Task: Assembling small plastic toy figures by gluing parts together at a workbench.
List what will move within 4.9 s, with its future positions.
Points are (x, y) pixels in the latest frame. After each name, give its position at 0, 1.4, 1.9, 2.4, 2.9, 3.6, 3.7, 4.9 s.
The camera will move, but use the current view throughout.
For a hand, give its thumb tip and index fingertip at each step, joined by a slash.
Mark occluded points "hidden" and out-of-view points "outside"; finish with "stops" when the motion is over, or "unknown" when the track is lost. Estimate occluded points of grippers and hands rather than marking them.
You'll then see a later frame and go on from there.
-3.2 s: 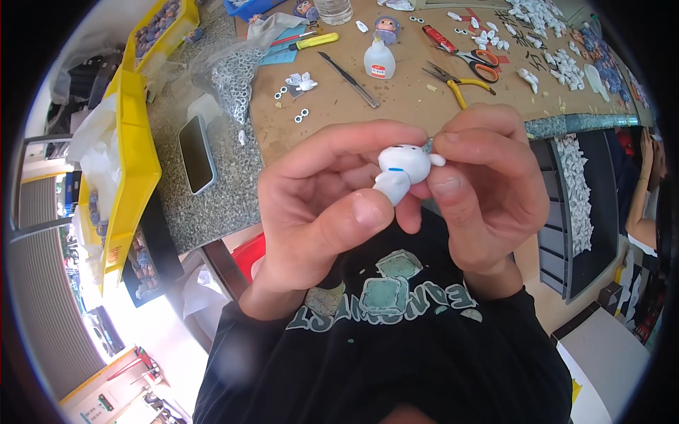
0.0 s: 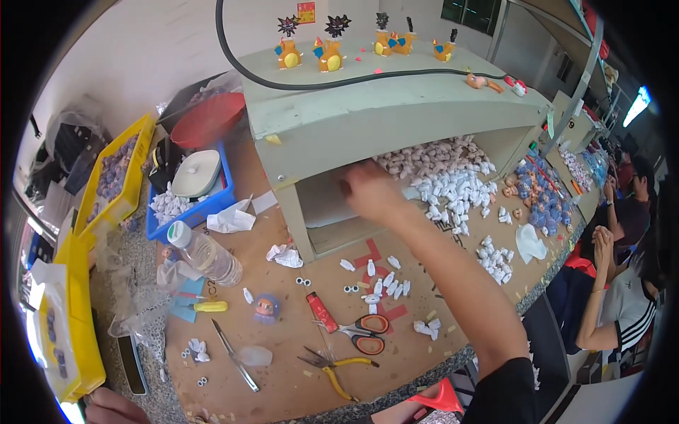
right hand: (345, 181)/(345, 168) outside outside outside outside outside outside outside

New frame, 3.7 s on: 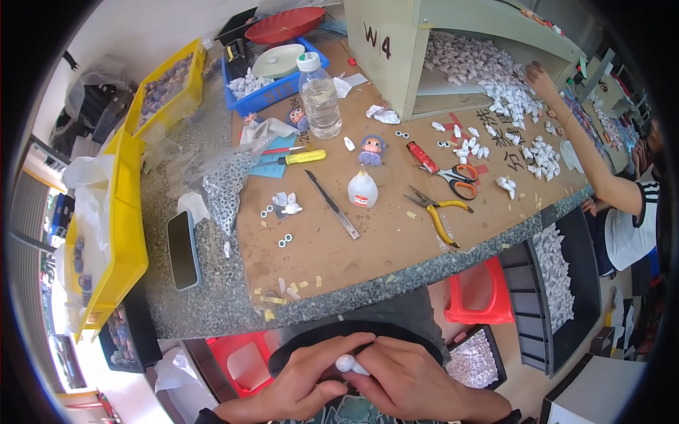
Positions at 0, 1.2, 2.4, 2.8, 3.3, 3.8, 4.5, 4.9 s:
white toy figure head: (345, 363) hidden (307, 375) (329, 357) (331, 310) (299, 274) (291, 249) (299, 243)
white toy figure body: (361, 369) (362, 389) hidden (450, 351) (501, 187) hidden hidden hidden
glue bottle with red label: (362, 189) (362, 189) (362, 189) (362, 189) (362, 189) (362, 189) (401, 203) (416, 208)
left hand: (357, 374)/(366, 337) (353, 381)/(352, 361) (326, 368)/(321, 363) (331, 332)/(332, 334) (314, 299)/(334, 305) (296, 274)/(304, 262) (288, 254)/(300, 228) (300, 253)/(310, 227)
right hand: (352, 382)/(360, 367) (357, 397)/(371, 380) (390, 416)/(402, 412) (438, 353)/(438, 354) (498, 190)/(502, 176) (381, 212)/(388, 180) (385, 219)/(408, 191) (422, 207)/(416, 191)

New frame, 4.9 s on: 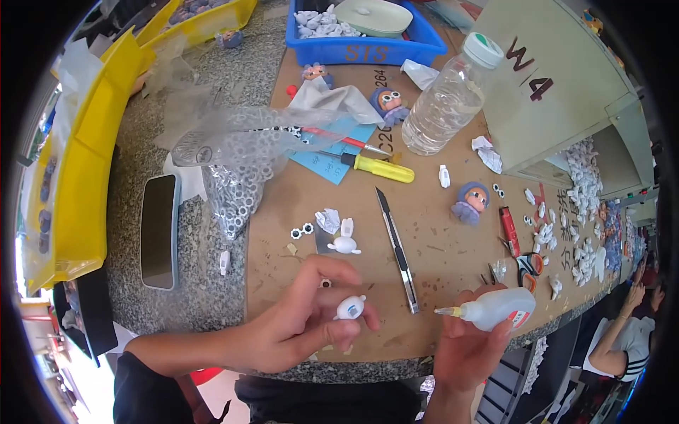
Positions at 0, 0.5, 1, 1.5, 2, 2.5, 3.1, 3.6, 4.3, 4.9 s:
glue bottle with red label: (499, 310) (454, 342) (448, 347) (449, 352) (453, 350) (450, 352) stops
left hand: (349, 324)/(373, 291) (343, 331)/(353, 300) (344, 334)/(352, 301) stops
right hand: (511, 318)/(499, 282) (442, 359)/(456, 315) (437, 366)/(442, 327) (435, 369)/(445, 331) (439, 369)/(449, 332) (437, 370)/(449, 332) (433, 364)/(456, 330) (433, 397)/(452, 340) (449, 384)/(463, 334) (457, 370)/(468, 327)

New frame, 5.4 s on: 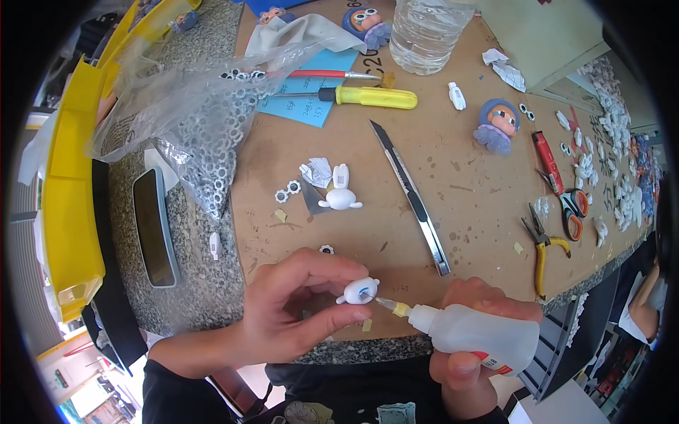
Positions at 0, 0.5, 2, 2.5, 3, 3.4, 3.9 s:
white toy figure head: (360, 291) (346, 282) (471, 354) (467, 368) (453, 412) outside outside
glue bottle with red label: (484, 337) (516, 303) (499, 218) stops
white toy figure body: hidden hidden (593, 177) (613, 195) (498, 413) outside outside
left hand: (355, 320)/(354, 274) (350, 307)/(348, 267) (460, 365)/(473, 336) (448, 380)/(472, 352) outside/(463, 390) outside/(427, 413) outside
right hand: (502, 345)/(514, 284) (503, 318)/(533, 275) (590, 186)/(596, 171) (609, 207)/(609, 196) (489, 421)/(515, 406) outside outside

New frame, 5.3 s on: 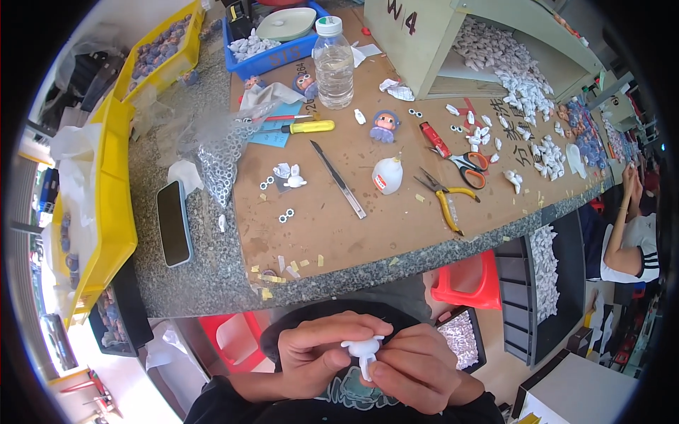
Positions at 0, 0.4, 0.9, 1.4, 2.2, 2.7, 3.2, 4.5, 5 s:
white toy figure head: (363, 347) (361, 352) (360, 364) (369, 345) (358, 363) (363, 365) (309, 305) (191, 88) (196, 89)
white toy figure body: (367, 367) (364, 371) (365, 381) (373, 361) (377, 369) (381, 370) (346, 311) (223, 81) (225, 77)
left hand: (343, 361)/(370, 333) (348, 358)/(371, 338) (354, 367)/(368, 349) (361, 358)/(371, 331) (357, 368)/(372, 338) (365, 370)/(374, 342) (317, 337)/(314, 273) (176, 103)/(197, 89) (183, 99)/(203, 92)
right hand: (369, 368)/(371, 366) (356, 377)/(373, 370) (357, 380)/(375, 377) (377, 367)/(383, 368) (369, 373)/(387, 356) (367, 377)/(390, 361) (343, 327)/(359, 293) (219, 85)/(252, 69) (217, 82)/(259, 68)

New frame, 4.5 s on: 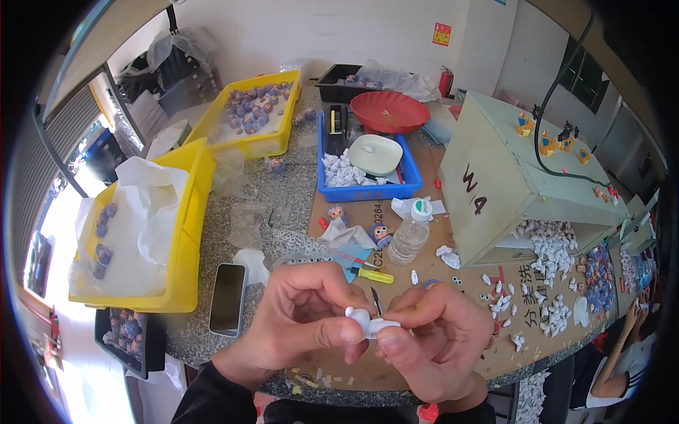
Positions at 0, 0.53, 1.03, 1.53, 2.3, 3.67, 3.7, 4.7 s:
white toy figure head: (359, 318) (362, 321) (357, 322) (355, 331) (352, 353) (356, 361) (356, 362) (363, 379)
white toy figure body: (382, 328) (386, 330) (381, 329) (377, 343) (374, 358) (374, 371) (374, 372) (391, 381)
left hand: (354, 333)/(358, 313) (359, 334)/(360, 316) (355, 338)/(367, 300) (357, 356)/(358, 299) (355, 373)/(357, 339) (362, 395)/(376, 333) (364, 396)/(377, 335) (360, 390)/(372, 351)
right hand: (382, 335)/(398, 326) (386, 340)/(403, 328) (383, 333)/(396, 316) (374, 351)/(395, 350) (372, 360)/(395, 369) (367, 372)/(393, 367) (368, 373)/(394, 368) (381, 380)/(399, 356)

